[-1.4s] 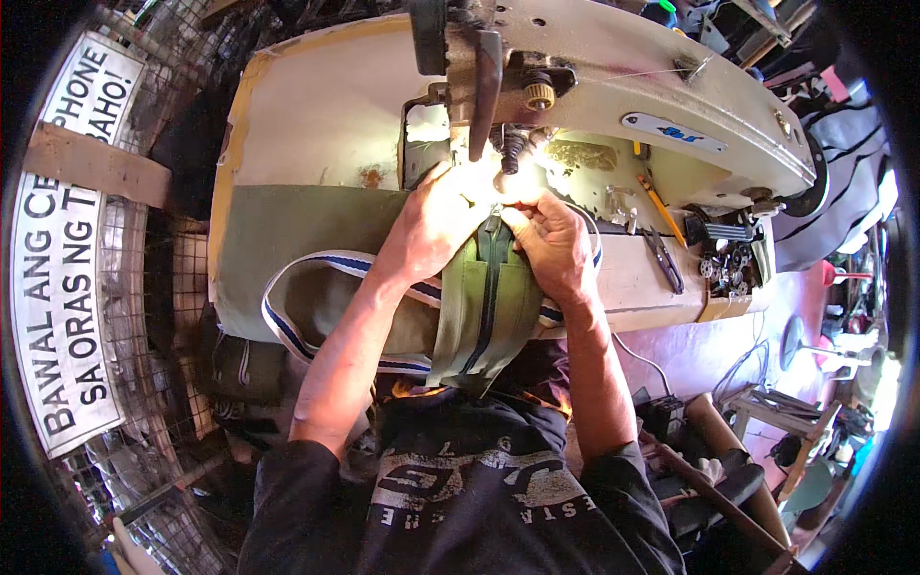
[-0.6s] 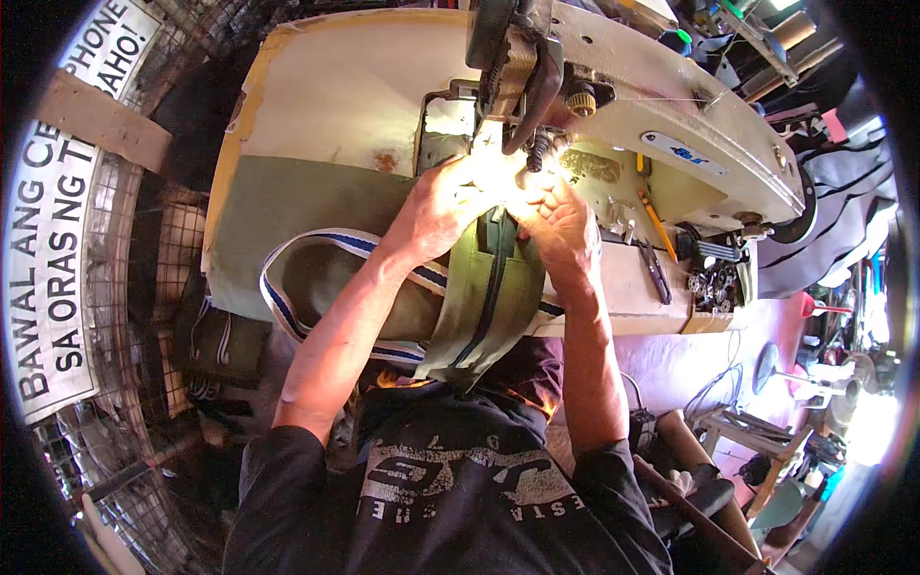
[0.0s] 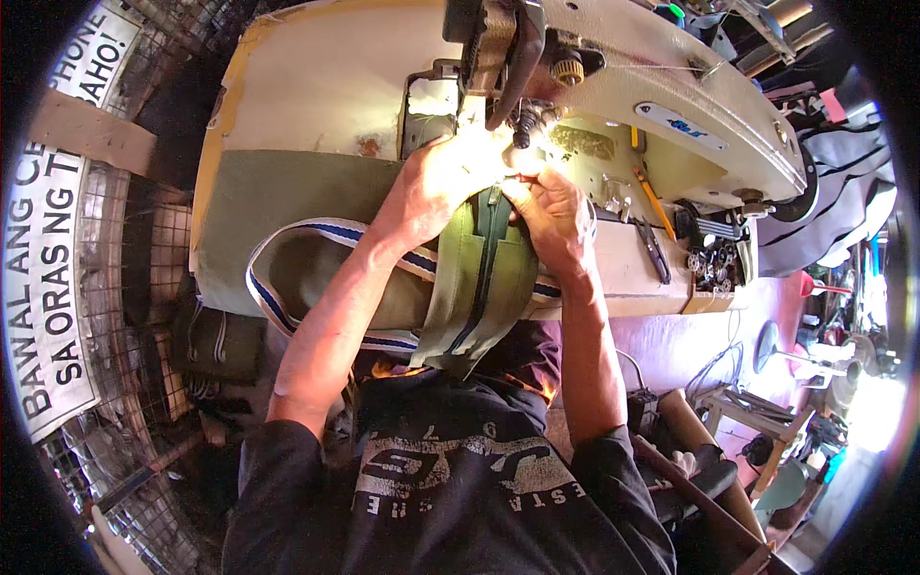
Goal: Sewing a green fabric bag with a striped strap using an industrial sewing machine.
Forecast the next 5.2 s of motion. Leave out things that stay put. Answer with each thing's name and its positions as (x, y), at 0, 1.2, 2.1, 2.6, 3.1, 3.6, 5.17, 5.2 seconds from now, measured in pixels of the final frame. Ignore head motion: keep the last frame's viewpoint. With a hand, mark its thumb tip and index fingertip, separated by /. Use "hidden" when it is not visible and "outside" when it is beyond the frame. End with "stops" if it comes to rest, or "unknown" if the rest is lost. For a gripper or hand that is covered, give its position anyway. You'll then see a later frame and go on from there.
green zippered bag with striped strap: (395, 252) (392, 254) (393, 258) (395, 261) (396, 266) (378, 271) (323, 142) (325, 147)
left hand: (494, 172)/(497, 149) (493, 179)/(505, 158) (504, 182)/(504, 166) (502, 171)/(497, 158) (500, 240)/(471, 171) (463, 286)/(471, 286) (410, 211)/(411, 195) (410, 208)/(408, 192)
right hand: (507, 186)/(503, 168) (512, 197)/(516, 188) (508, 212)/(514, 203) (494, 318)/(492, 309) (488, 313)/(492, 306) (532, 298)/(581, 253) (437, 205)/(444, 205) (435, 200)/(443, 201)

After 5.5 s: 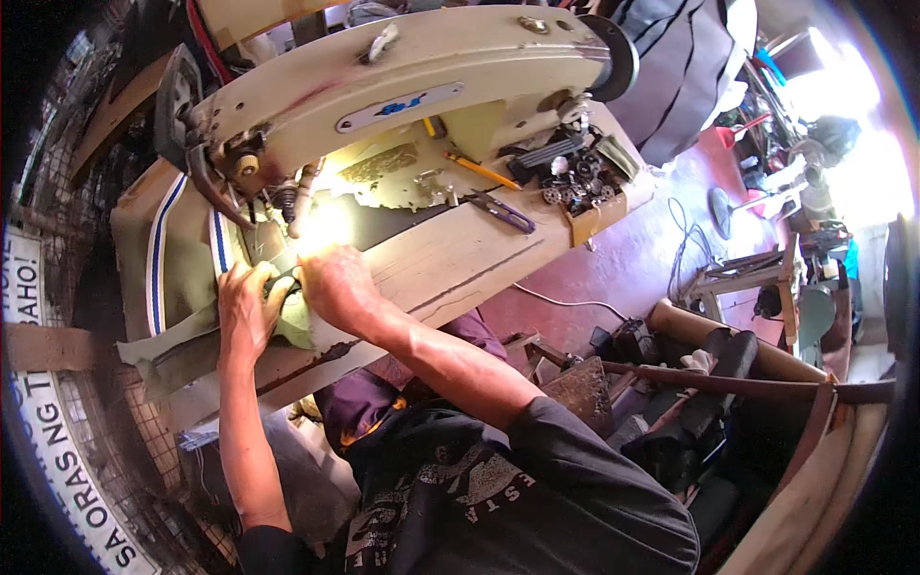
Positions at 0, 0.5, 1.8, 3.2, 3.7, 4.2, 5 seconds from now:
small green fabric piece: (615, 154) (614, 151) (372, 280) (363, 297) (364, 297) (365, 296) (352, 298)
left hand: (284, 280)/(272, 279) (275, 278)/(267, 278) (390, 356)/(376, 327) (382, 355)/(384, 309) (376, 354)/(383, 314) (376, 356)/(383, 315) (366, 319)/(358, 300)
right hand: (313, 273)/(313, 276) (617, 171)/(620, 166) (408, 306)/(398, 291) (409, 298)/(388, 281) (408, 304)/(386, 277) (408, 305)/(377, 276) (397, 299)/(382, 282)

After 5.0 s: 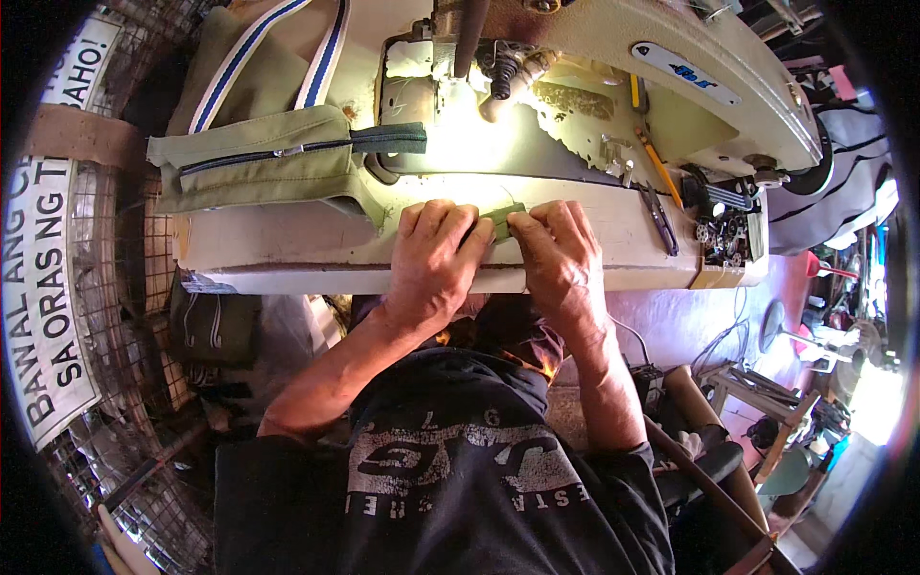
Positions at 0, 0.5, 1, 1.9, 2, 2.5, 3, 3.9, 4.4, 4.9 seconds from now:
small green fabric piece: (500, 221) (491, 226) (513, 208) (415, 151) (395, 127) (427, 166) (431, 159) stops
left hand: (483, 246)/(488, 223) (470, 240)/(465, 222) (495, 230)/(489, 211) (400, 163)/(395, 149) (390, 136)/(384, 124) (425, 161)/(411, 152) (429, 149)/(417, 139) (425, 140)/(418, 134) (430, 144)/(419, 137) (434, 143)/(421, 137)
right hand: (527, 244)/(522, 217) (526, 231)/(521, 213) (525, 228)/(524, 214) (428, 168)/(433, 151) (411, 147)/(424, 128) (485, 184)/(495, 178) (485, 196)/(486, 184) (473, 203)/(457, 172) (472, 205)/(456, 171) (494, 190)/(471, 154)

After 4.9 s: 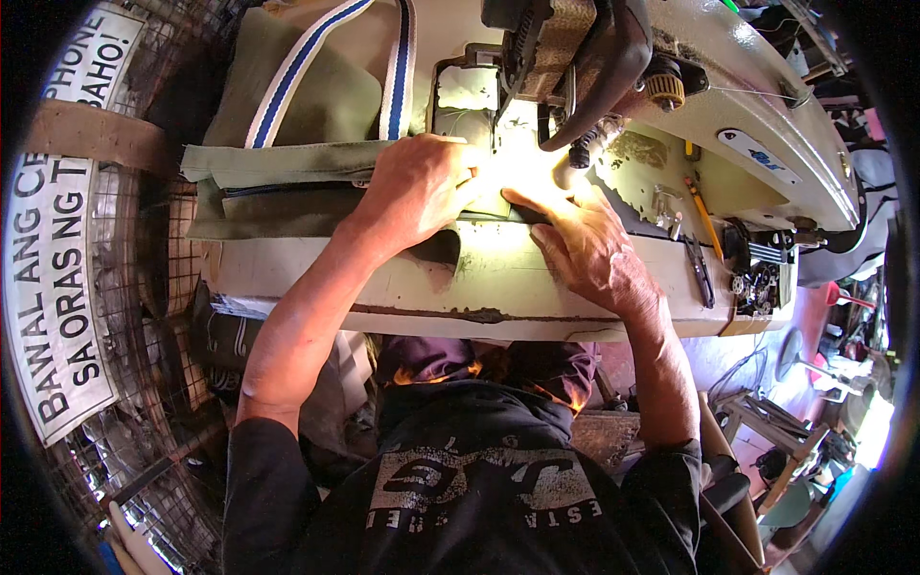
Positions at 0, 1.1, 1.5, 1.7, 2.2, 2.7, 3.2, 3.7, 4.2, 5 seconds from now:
small green fabric piece: (489, 198) (491, 194) (493, 194) (496, 193) (496, 189) (491, 169) (492, 164) (494, 161) (500, 161) (502, 156)
left hand: (487, 184)/(472, 174) (470, 229)/(489, 201) (468, 228)/(494, 199) (465, 226)/(496, 197) (469, 220)/(497, 192) (468, 195)/(492, 162) (466, 188)/(492, 157) (468, 185)/(485, 158) (475, 190)/(493, 164) (462, 179)/(485, 155)
right hand: (545, 237)/(524, 199) (517, 268)/(507, 213) (528, 257)/(525, 210) (530, 253)/(526, 210) (517, 251)/(513, 205) (507, 233)/(515, 176) (505, 234)/(531, 190) (539, 198)/(552, 179) (553, 167)/(542, 143) (551, 186)/(551, 184)

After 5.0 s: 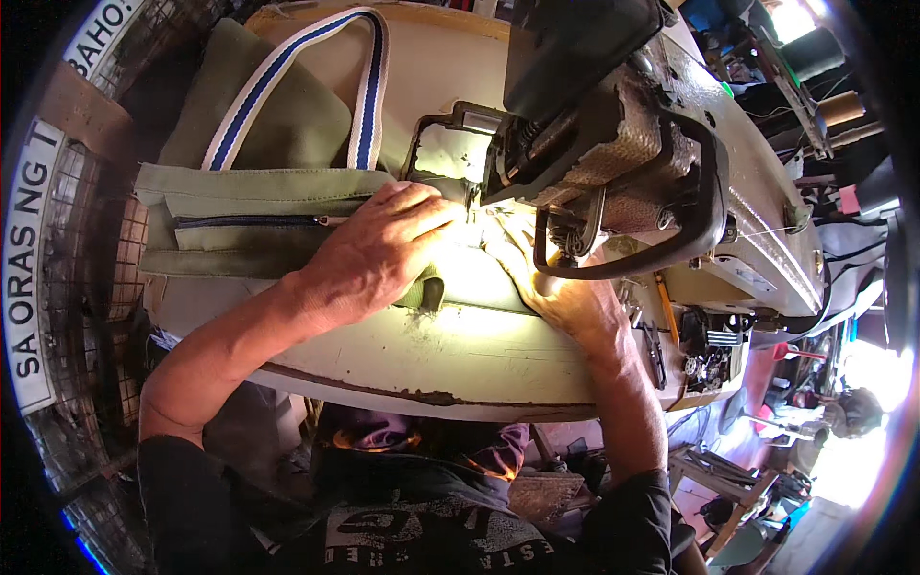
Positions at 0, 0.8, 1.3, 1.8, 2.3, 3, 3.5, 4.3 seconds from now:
right hand: (517, 264)/(518, 263) (515, 272)/(517, 272) (510, 277)/(505, 248) (505, 283)/(502, 250) (522, 264)/(531, 254) (679, 335)/(716, 315) (686, 347)/(703, 331) (651, 341)/(684, 321)

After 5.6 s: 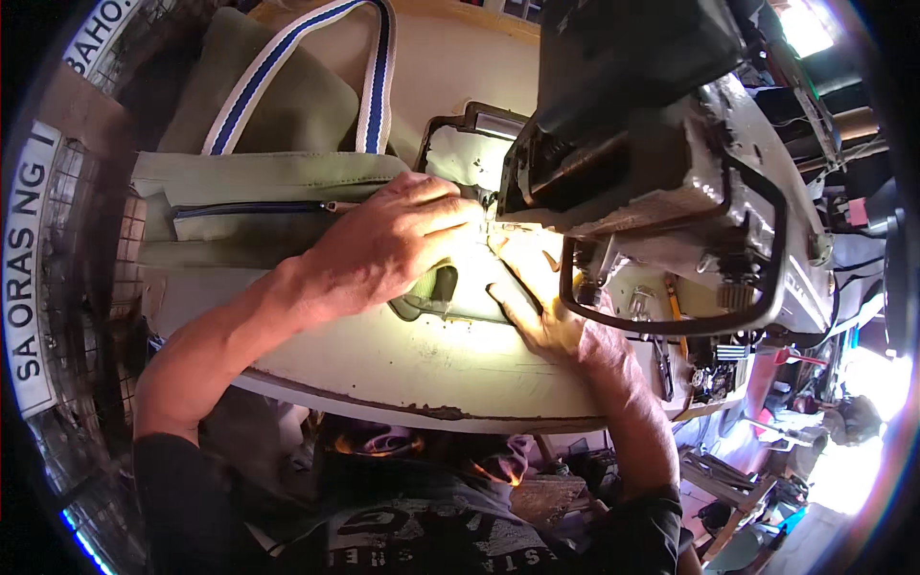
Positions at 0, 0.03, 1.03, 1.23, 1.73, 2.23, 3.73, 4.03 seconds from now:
left hand: (447, 260)/(477, 242) (447, 256)/(476, 238) (451, 237)/(473, 225) (449, 237)/(470, 228) (445, 234)/(469, 223) (439, 226)/(473, 217) (454, 224)/(477, 218) (453, 225)/(479, 218)
right hand: (515, 293)/(512, 256) (517, 294)/(513, 258) (825, 261)/(829, 237) (820, 289)/(823, 263) (835, 295)/(842, 270) (829, 311)/(827, 304) (699, 355)/(723, 342) (699, 356)/(727, 344)

